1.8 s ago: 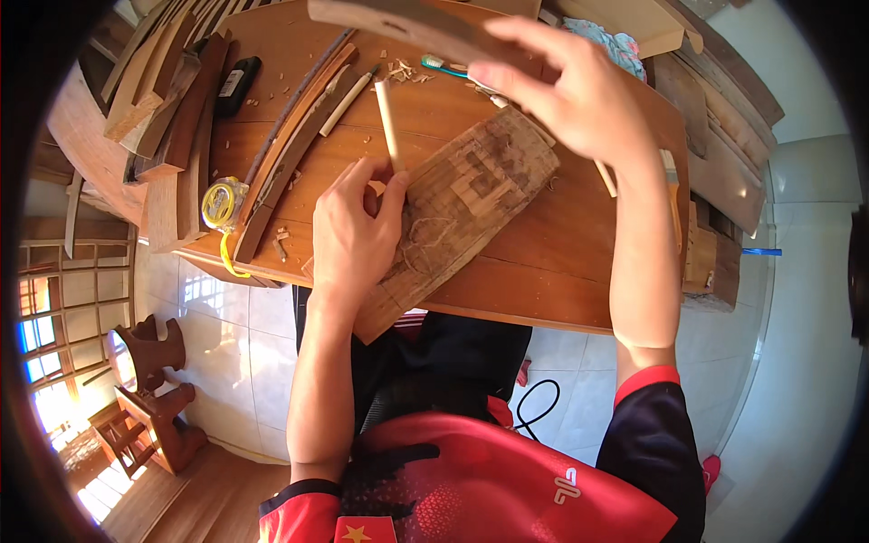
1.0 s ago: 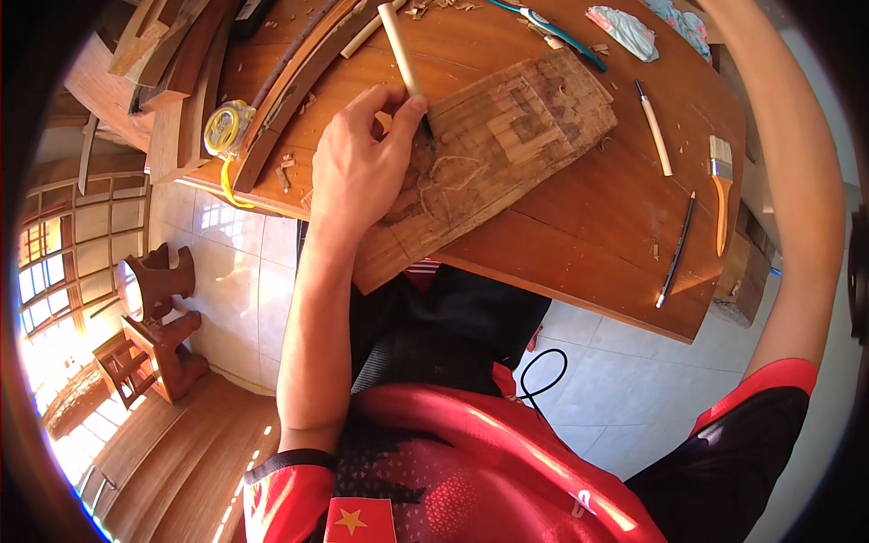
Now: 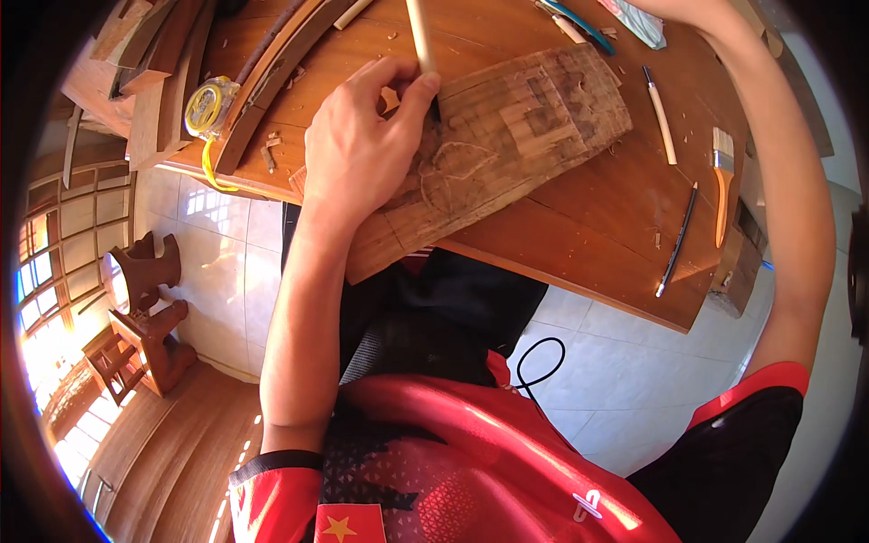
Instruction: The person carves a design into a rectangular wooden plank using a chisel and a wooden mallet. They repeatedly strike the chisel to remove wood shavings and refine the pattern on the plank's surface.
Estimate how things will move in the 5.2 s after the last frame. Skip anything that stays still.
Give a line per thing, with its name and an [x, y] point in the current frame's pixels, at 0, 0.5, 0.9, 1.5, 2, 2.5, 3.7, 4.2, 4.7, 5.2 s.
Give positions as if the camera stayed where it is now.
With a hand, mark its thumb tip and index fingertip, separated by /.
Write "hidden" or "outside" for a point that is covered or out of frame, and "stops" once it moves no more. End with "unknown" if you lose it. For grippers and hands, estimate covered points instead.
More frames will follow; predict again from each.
chisel with pale wooden handle: [425, 52] [434, 53] [428, 56] [429, 56] [415, 63] [420, 59] [435, 52] [436, 50] [437, 53] [444, 46]

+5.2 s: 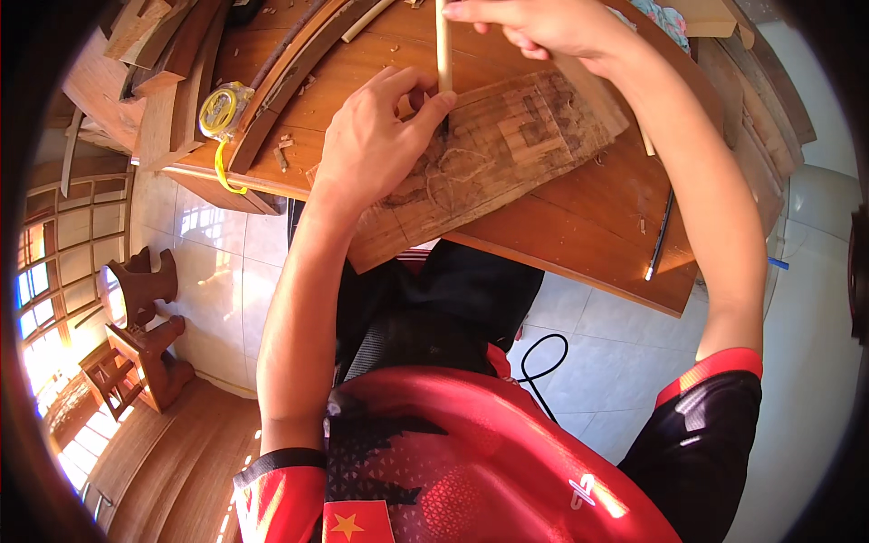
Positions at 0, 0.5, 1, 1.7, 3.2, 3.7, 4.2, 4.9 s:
chisel with pale wooden handle: [445, 65] [442, 65] [453, 64] [452, 61] [462, 65] [466, 64] [469, 65] [475, 66]
long wooden stick mallet: [577, 75] [564, 68] hidden hidden [601, 27] [608, 33] [621, 51] [616, 56]
left hand: [448, 99]/[428, 98] [450, 64]/[440, 74] [459, 66]/[441, 76] [461, 66]/[437, 75] [467, 73]/[443, 74] [471, 74]/[446, 72] [466, 75]/[447, 74] [477, 82]/[454, 79]
right hand: [451, 9]/[466, 4] [461, 13]/[471, 8] [562, 12]/outside [570, 19]/[562, 1] [590, 47]/[582, 19] [597, 45]/[592, 27] [598, 64]/[606, 35] [602, 61]/[604, 56]

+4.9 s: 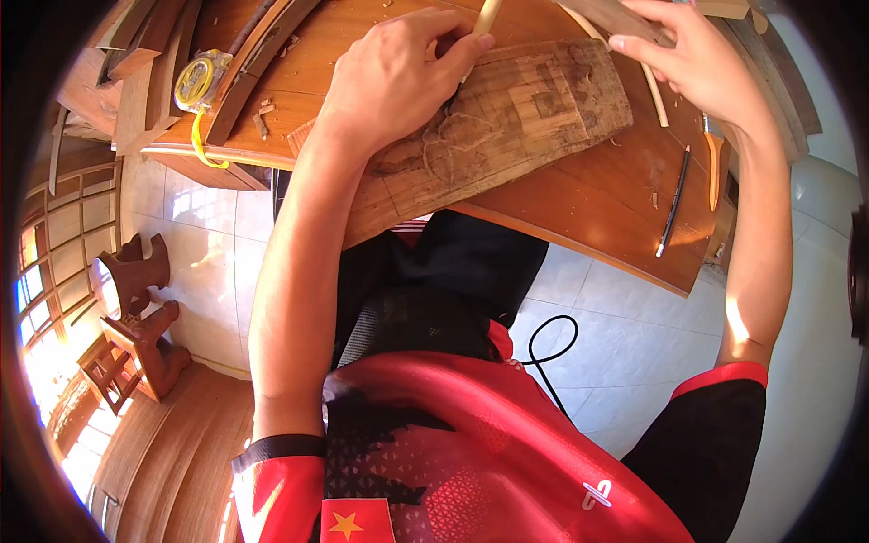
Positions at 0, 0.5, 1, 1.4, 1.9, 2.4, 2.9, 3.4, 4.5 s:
chisel with pale wooden handle: [482, 27] [484, 26] [488, 28] [495, 28] [494, 30] [499, 31] [502, 29] [498, 28] [513, 38]
long wooden stick mallet: [638, 27] [655, 32] [664, 35] [669, 47] [682, 53] [693, 55] [694, 54] [678, 54] [699, 79]
left hand: [485, 44]/[458, 42] [489, 40]/[464, 35] [492, 34]/[463, 37] [490, 36]/[465, 36] [489, 35]/[467, 33] [497, 37]/[480, 28] [497, 40]/[479, 31] [495, 39]/[481, 29] [499, 53]/[487, 44]
right hand: [623, 31]/[625, 27] [641, 42]/[640, 37] [634, 55]/[634, 31] [642, 48]/[646, 24] [643, 58]/[650, 24] [656, 60]/[668, 30] [652, 63]/[670, 34] [654, 54]/[656, 26] [661, 80]/[662, 61]

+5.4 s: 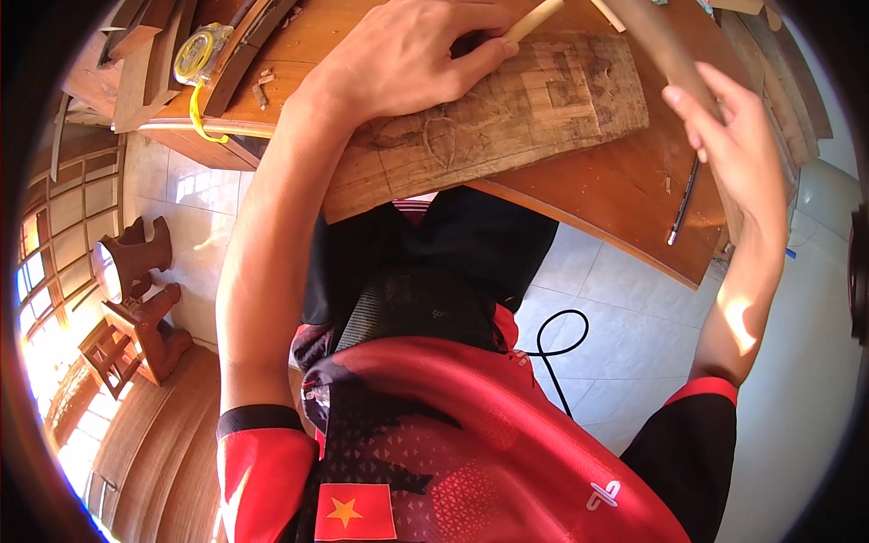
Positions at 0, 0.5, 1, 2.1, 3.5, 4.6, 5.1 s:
chisel with pale wooden handle: [516, 34] [518, 39] [506, 71] [311, 56] [340, 59] [435, 9] [527, 5]
long wooden stick mallet: [693, 92] [692, 90] [682, 106] [606, 89] [629, 147] [634, 107] [637, 103]
rectangular carved wooden plank: [481, 114] [481, 114] [481, 114] [486, 125] [478, 136] [512, 111] [516, 116]
left hand: [515, 45]/[508, 29] [514, 48]/[510, 32] [509, 71]/[491, 60] [297, 62]/[333, 81] [341, 70]/[357, 88] [436, 37]/[437, 41] [517, 22]/[510, 20]
right hand: [666, 90]/[665, 78] [671, 92]/[670, 86] [660, 110]/[666, 87] [583, 145]/[628, 109] [602, 174]/[604, 191] [637, 109]/[622, 76] [644, 113]/[612, 84]

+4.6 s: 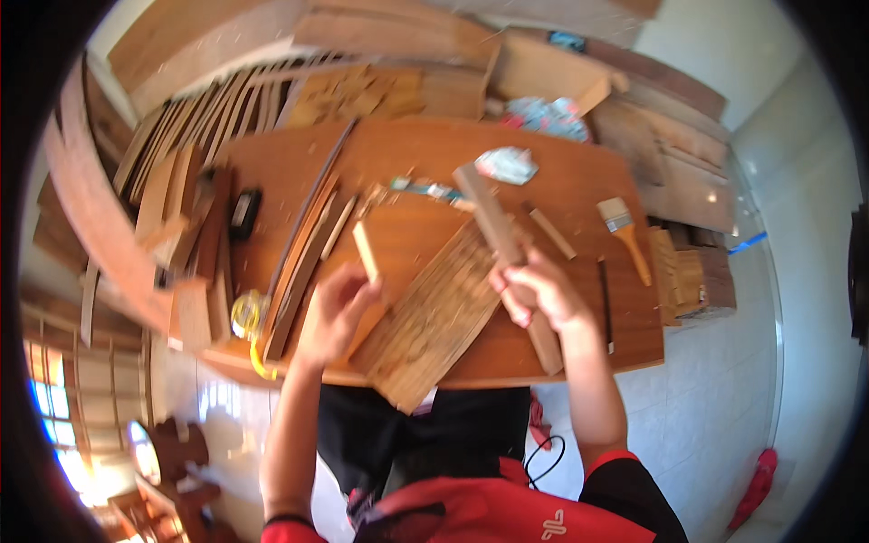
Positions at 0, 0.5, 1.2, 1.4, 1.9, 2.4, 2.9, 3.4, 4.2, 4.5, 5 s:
chisel with pale wooden handle: [369, 266] [416, 242] [422, 241] [429, 242] [440, 240] [417, 247] [428, 253] [426, 284] [423, 223] [410, 222] [425, 223]
long wooden stick mallet: [512, 265] [510, 262] [512, 265] [508, 262] [523, 211] [496, 196] [479, 202] [518, 260] [499, 198] [490, 214] [513, 228]
left hand: [375, 286]/[378, 285] [413, 259]/[413, 255] [422, 257]/[423, 250] [426, 259]/[425, 252] [436, 256]/[432, 245] [418, 260]/[417, 261] [425, 267]/[424, 263] [424, 300]/[421, 295] [419, 234]/[423, 235] [409, 236]/[411, 239] [423, 232]/[425, 232]
right hand: [510, 267]/[498, 246] [514, 267]/[493, 257] [516, 265]/[493, 257] [513, 265]/[494, 255] [505, 214]/[506, 186] [512, 208]/[513, 182] [472, 202]/[471, 201] [519, 256]/[506, 259] [496, 194]/[480, 188] [497, 221]/[491, 221] [516, 232]/[505, 229]

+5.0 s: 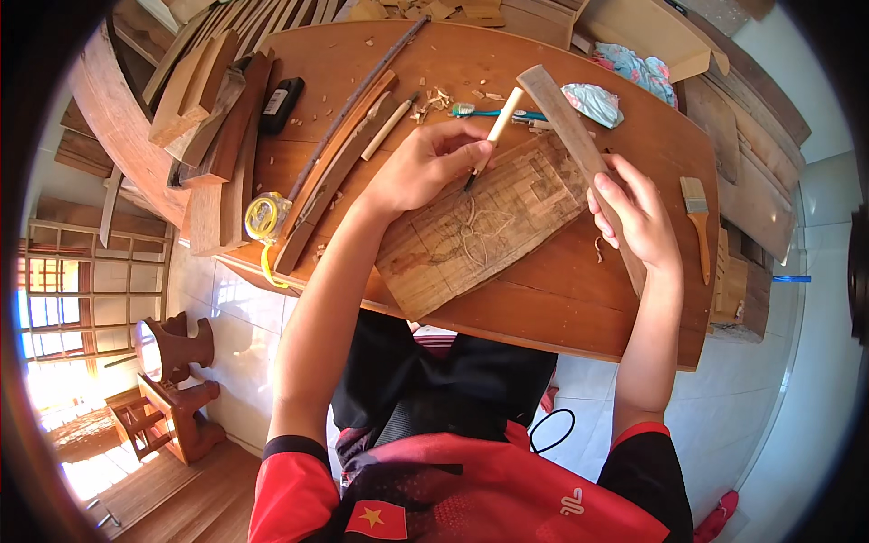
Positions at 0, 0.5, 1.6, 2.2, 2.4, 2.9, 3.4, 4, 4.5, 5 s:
chisel with pale wooden handle: [494, 137] [496, 135] [510, 144] [503, 143] [503, 142] [503, 143] [501, 142] [502, 141] [500, 141] [494, 137]
long wooden stick mallet: [595, 170] [597, 174] [616, 158] [600, 138] [601, 135] [596, 137] [604, 136] [614, 135] [598, 132] [608, 134]
left hand: [491, 147]/[492, 149] [491, 143]/[492, 143] [506, 155]/[504, 152] [502, 152]/[497, 148] [500, 151]/[494, 149] [502, 151]/[493, 143] [501, 150]/[489, 140] [500, 152]/[489, 141] [499, 151]/[487, 141] [491, 147]/[480, 141]
right hand: [599, 175]/[585, 168] [599, 177]/[588, 175] [621, 164]/[607, 159] [601, 137]/[593, 138] [603, 139]/[596, 141] [597, 136]/[589, 138] unknown

